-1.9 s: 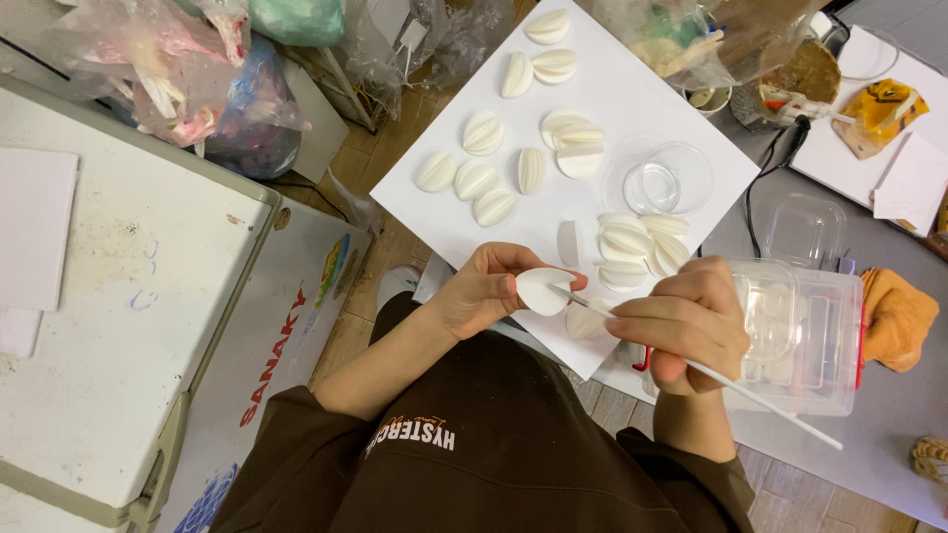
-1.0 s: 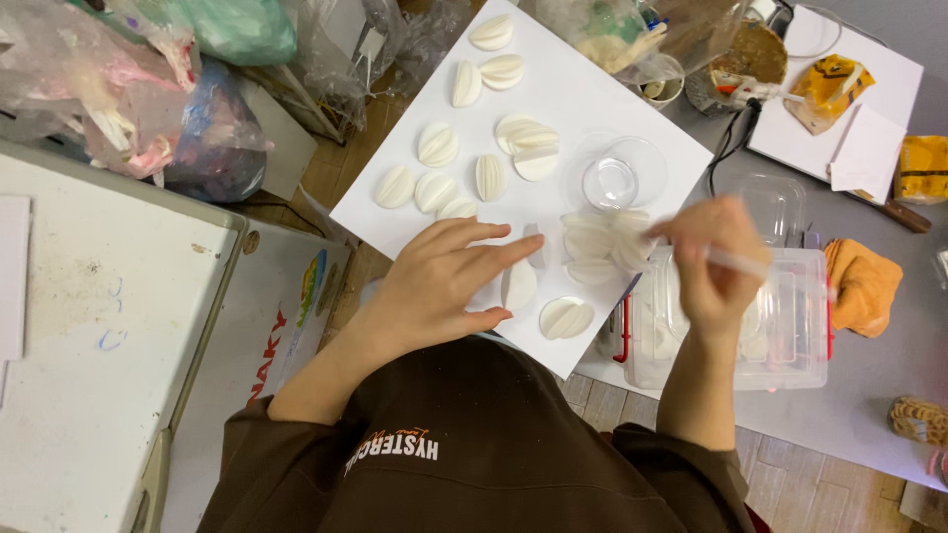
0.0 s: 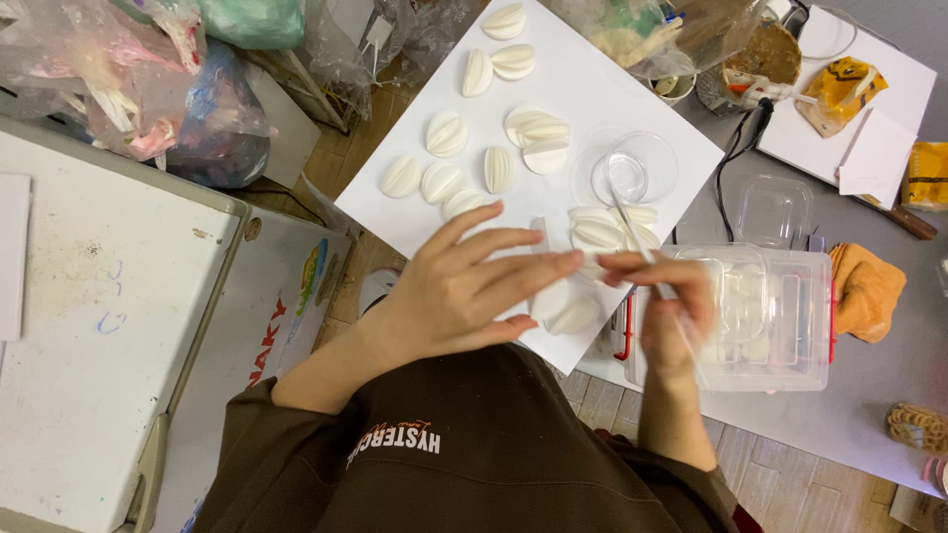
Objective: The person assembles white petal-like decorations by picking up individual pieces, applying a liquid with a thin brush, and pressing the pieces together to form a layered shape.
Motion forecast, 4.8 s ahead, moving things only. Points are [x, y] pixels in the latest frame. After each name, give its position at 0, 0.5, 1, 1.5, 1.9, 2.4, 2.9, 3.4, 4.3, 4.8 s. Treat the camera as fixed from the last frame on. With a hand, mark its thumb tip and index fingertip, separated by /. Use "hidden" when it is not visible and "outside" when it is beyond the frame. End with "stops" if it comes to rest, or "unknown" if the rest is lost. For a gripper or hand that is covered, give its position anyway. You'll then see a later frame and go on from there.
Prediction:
thin white brush: [656, 281] [660, 306] [679, 305] [654, 353] [644, 342] [628, 326] [636, 313] [639, 329] [633, 298] [624, 301]
white folded petal piece: [550, 298] [556, 294] [562, 291] [568, 287] [571, 289] [578, 287] [585, 282] [578, 292] [572, 327] [565, 332]
white folded petal piece: [539, 232] [594, 295] [616, 286] [585, 310] [584, 307] [574, 305] [582, 296] [580, 302] [574, 327] [567, 332]
left hand: [542, 329]/[573, 256] [567, 326]/[587, 259] [571, 271]/[574, 233] [533, 281]/[584, 230] [535, 288]/[584, 236] [548, 301]/[572, 258] [536, 279]/[564, 269] [560, 305]/[559, 295] [557, 361]/[582, 302] [547, 356]/[571, 298]
right hand: [656, 311]/[633, 283] [614, 291]/[650, 294] [629, 292]/[672, 299] [598, 314]/[611, 353] [595, 309]/[612, 347] [589, 309]/[615, 350] [593, 297]/[612, 335] [588, 300]/[618, 344] [587, 319]/[627, 294] [578, 330]/[616, 297]

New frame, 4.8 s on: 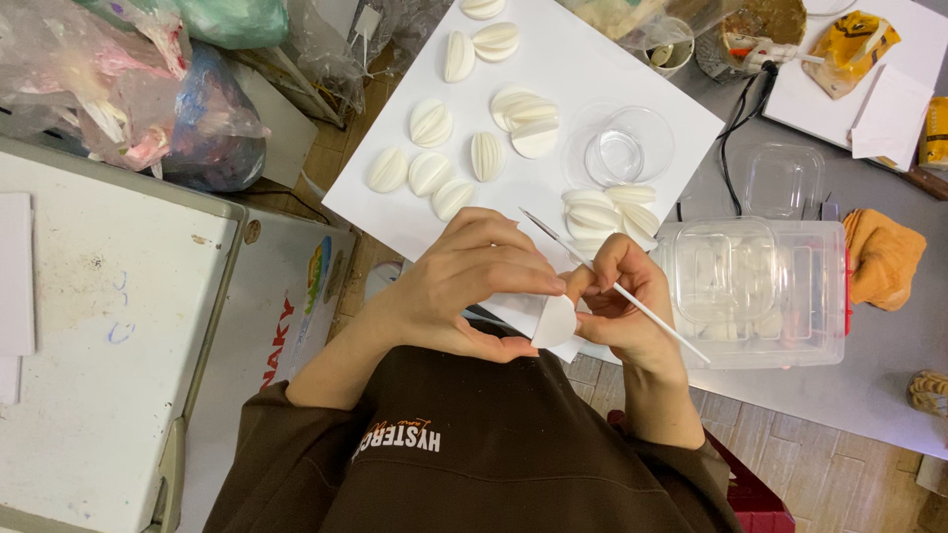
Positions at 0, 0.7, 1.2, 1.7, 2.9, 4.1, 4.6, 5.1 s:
thin white brush: [615, 286] [654, 296] [626, 304] [613, 295] [625, 289] [659, 260] [642, 269] [676, 277]
white folded petal piece: [554, 321] [575, 287] [557, 292] [557, 287] [549, 280] [591, 236] [589, 256] [532, 236]
white folded petal piece: [554, 321] [575, 287] [556, 292] [556, 287] [548, 280] [588, 244] [577, 278] [606, 275]
left hand: [535, 347]/[553, 287] [548, 306]/[561, 270] [538, 290]/[546, 272] [535, 287]/[544, 274] [528, 282]/[522, 274] [570, 241]/[547, 225] [566, 269]/[595, 228] [540, 150]/[533, 134]
right hand: [569, 318]/[606, 282] [586, 290]/[650, 290] [561, 299]/[617, 309] [546, 309]/[597, 301] [574, 277]/[619, 287] [612, 257]/[651, 238] [598, 266]/[627, 255] [629, 270]/[659, 262]

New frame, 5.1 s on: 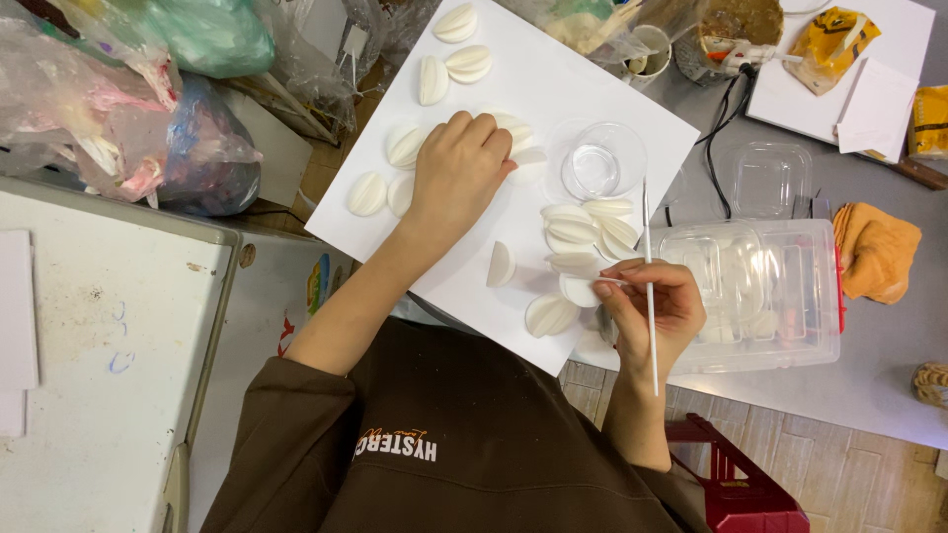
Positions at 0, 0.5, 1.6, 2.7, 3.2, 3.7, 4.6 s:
thin white brush: [650, 287] [648, 285] [591, 286] [586, 296] [553, 341] [694, 296] [707, 326]
white folded petal piece: [582, 289] [580, 286] [541, 293] [531, 308] [520, 329] [485, 305] [494, 300]
white folded petal piece: hidden hidden [545, 285] [530, 309] [519, 330] [484, 305] [493, 300]
left hand: [511, 169]/[501, 155] [517, 170]/[503, 158] [526, 282]/[546, 247] [521, 335]/[516, 300] [505, 360]/[506, 311] [461, 325]/[480, 292] [460, 304]/[481, 289]
right hand: [604, 283]/[632, 274] [601, 279]/[630, 272] [564, 294]/[569, 279] [547, 301]/[557, 288] [497, 349]/[519, 341] [675, 266]/[651, 254] [664, 348]/[642, 309]

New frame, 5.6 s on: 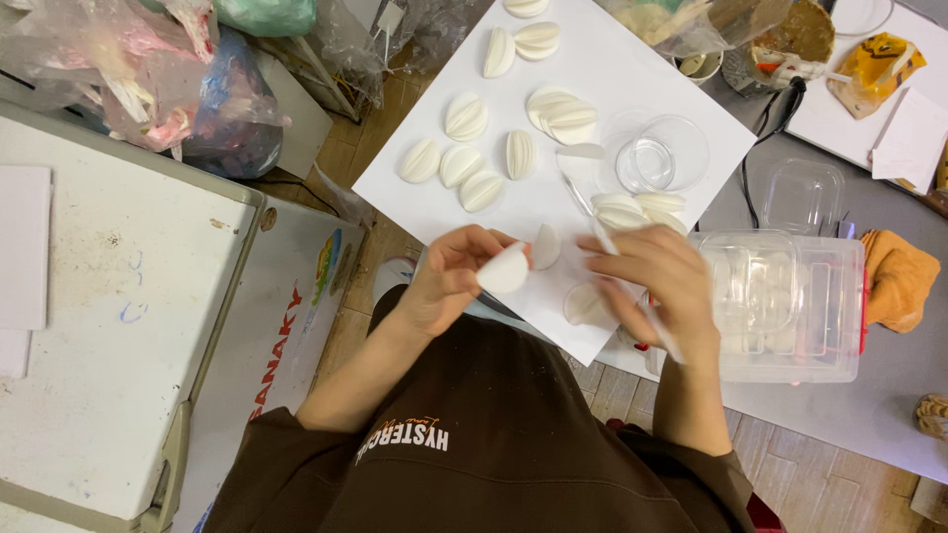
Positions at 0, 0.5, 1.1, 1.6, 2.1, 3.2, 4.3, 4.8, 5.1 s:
thin white brush: [622, 266] [609, 244] [586, 301] [614, 299] [594, 334] [596, 316] [572, 314] [723, 162] [742, 250]
white folded petal piece: [545, 246] [549, 245] [533, 284] [563, 291] [545, 312] [549, 292] [548, 292] [507, 287] [497, 274]
white folded petal piece: [504, 269] [485, 280] [503, 294] [515, 301] [537, 306] [549, 292] [546, 292] [505, 287] [496, 274]
white folded petal piece: [504, 269] [485, 280] [503, 294] [515, 301] [537, 306] [549, 292] [546, 292] [505, 287] [496, 274]
left hand: [478, 281]/[500, 256] [461, 289]/[480, 264] [479, 300]/[497, 268] [491, 309]/[503, 273] [511, 323]/[514, 282] [521, 297]/[532, 283] [525, 293]/[528, 278] [490, 281]/[491, 270] [483, 263]/[481, 251]
right hand: [603, 279]/[601, 268] [574, 241]/[588, 239] [542, 296]/[565, 297] [574, 300]/[588, 291] [564, 322]/[565, 325] [562, 304]/[566, 303] [558, 303]/[560, 269] [692, 145]/[692, 154] [712, 213]/[702, 219]

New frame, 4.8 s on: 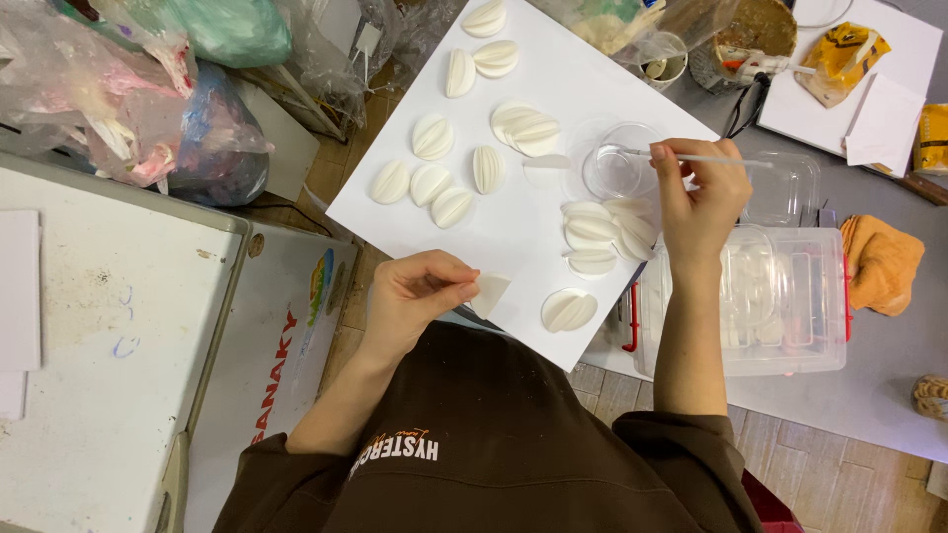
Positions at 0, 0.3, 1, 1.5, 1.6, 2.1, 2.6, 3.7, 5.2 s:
thin white brush: [689, 157] [711, 242] [609, 320] [624, 321] [627, 320] [601, 353] [609, 299] [663, 292] [652, 344]
white folded petal piece: [486, 295] [476, 283] [493, 286] [496, 290] [497, 290] [492, 281] [566, 329] [589, 255] [576, 304]
white folded petal piece: [486, 295] [476, 283] [493, 286] [496, 290] [497, 290] [492, 281] [566, 329] [589, 255] [576, 304]
white folded petal piece: [486, 295] [476, 283] [493, 286] [496, 290] [497, 290] [492, 281] [566, 329] [589, 255] [576, 304]
white folded petal piece: [547, 161] [547, 161] [547, 161] [547, 161] [547, 161] [547, 161] [547, 161] [590, 241] [578, 304]
left hand: [471, 290]/[470, 280] [464, 273]/[460, 261] [479, 274]/[479, 265] [480, 277]/[480, 266] [480, 279]/[480, 268] [477, 270]/[476, 259] [554, 311]/[556, 289] [561, 253]/[552, 256] [559, 306]/[541, 278]
right hand: [658, 142]/[658, 151] [679, 208]/[670, 214] [593, 321]/[577, 303] [614, 322]/[596, 302] [614, 319]/[597, 298] [583, 354]/[569, 343] [566, 328]/[567, 304] [604, 261]/[651, 289] [569, 318]/[621, 344]

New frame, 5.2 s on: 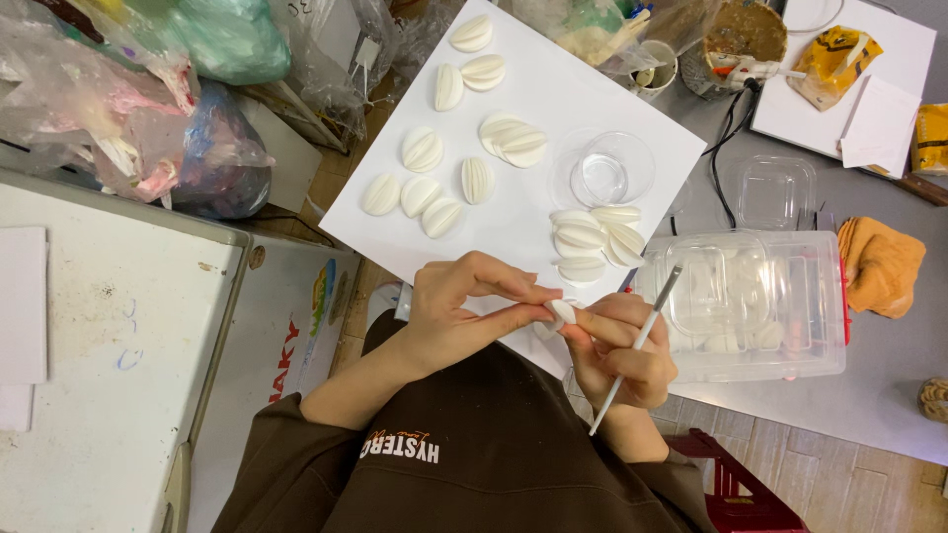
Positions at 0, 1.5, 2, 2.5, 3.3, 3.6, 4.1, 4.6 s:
thin white brush: [635, 349] [602, 313] [603, 302] [604, 303] [617, 338] [674, 306] [704, 317] [708, 318]
white folded petal piece: [560, 311] [548, 338] [547, 323] [546, 307] [485, 284] [456, 254] stops
white folded petal piece: [560, 311] [548, 338] [547, 323] [546, 307] [485, 284] [456, 254] stops
white folded petal piece: [560, 311] [548, 338] [547, 323] [546, 307] [485, 284] [456, 254] stops
white folded petal piece: [560, 311] [548, 338] [547, 322] [546, 307] [485, 284] [456, 254] stops
left hand: [543, 313]/[525, 285] [530, 349]/[528, 323] [554, 323]/[564, 258] [539, 342]/[545, 279] [488, 317]/[487, 257] [434, 275]/[469, 226] [519, 154]/[528, 132] [523, 154]/[527, 147]
right hand: [555, 325]/[605, 350] [559, 330]/[569, 320] [546, 293]/[573, 283] [559, 332]/[588, 317] [587, 319]/[579, 309] [670, 310]/[644, 291] [750, 335]/[693, 281] [754, 335]/[695, 284]

